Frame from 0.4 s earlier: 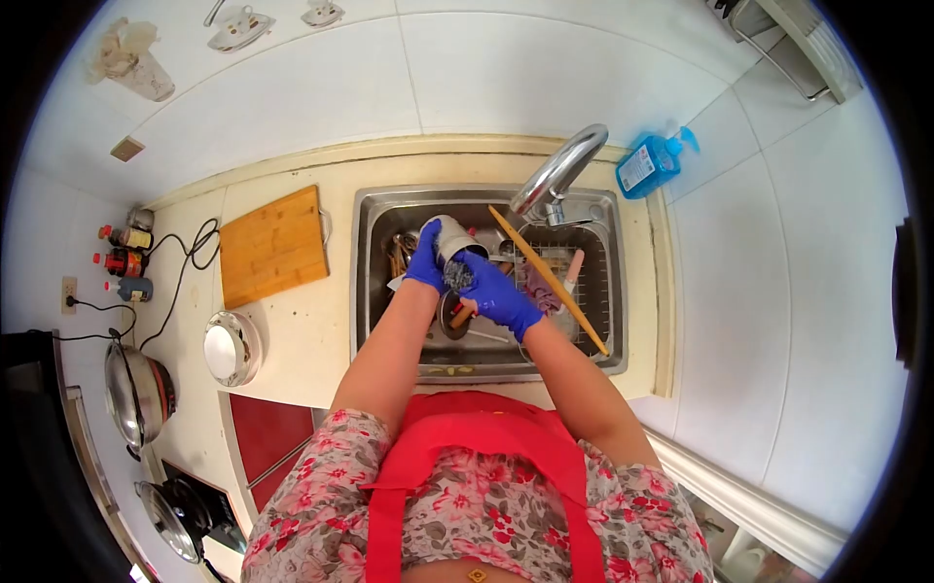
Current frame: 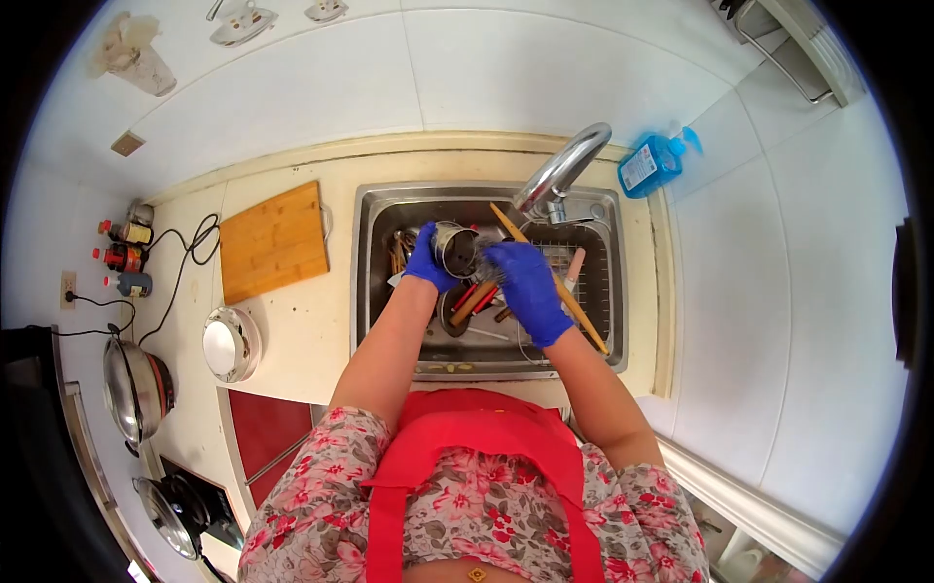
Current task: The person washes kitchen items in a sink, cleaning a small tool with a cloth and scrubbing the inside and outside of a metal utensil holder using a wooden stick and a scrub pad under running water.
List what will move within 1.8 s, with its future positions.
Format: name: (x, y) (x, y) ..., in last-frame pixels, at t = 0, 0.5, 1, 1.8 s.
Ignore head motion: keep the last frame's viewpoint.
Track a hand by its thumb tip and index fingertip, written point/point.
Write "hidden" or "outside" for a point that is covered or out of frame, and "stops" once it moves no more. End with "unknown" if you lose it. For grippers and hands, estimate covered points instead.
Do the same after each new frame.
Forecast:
right hand: (503, 268)/(497, 248) (465, 271)/(456, 258) (456, 264)/(454, 247) (443, 278)/(446, 248)

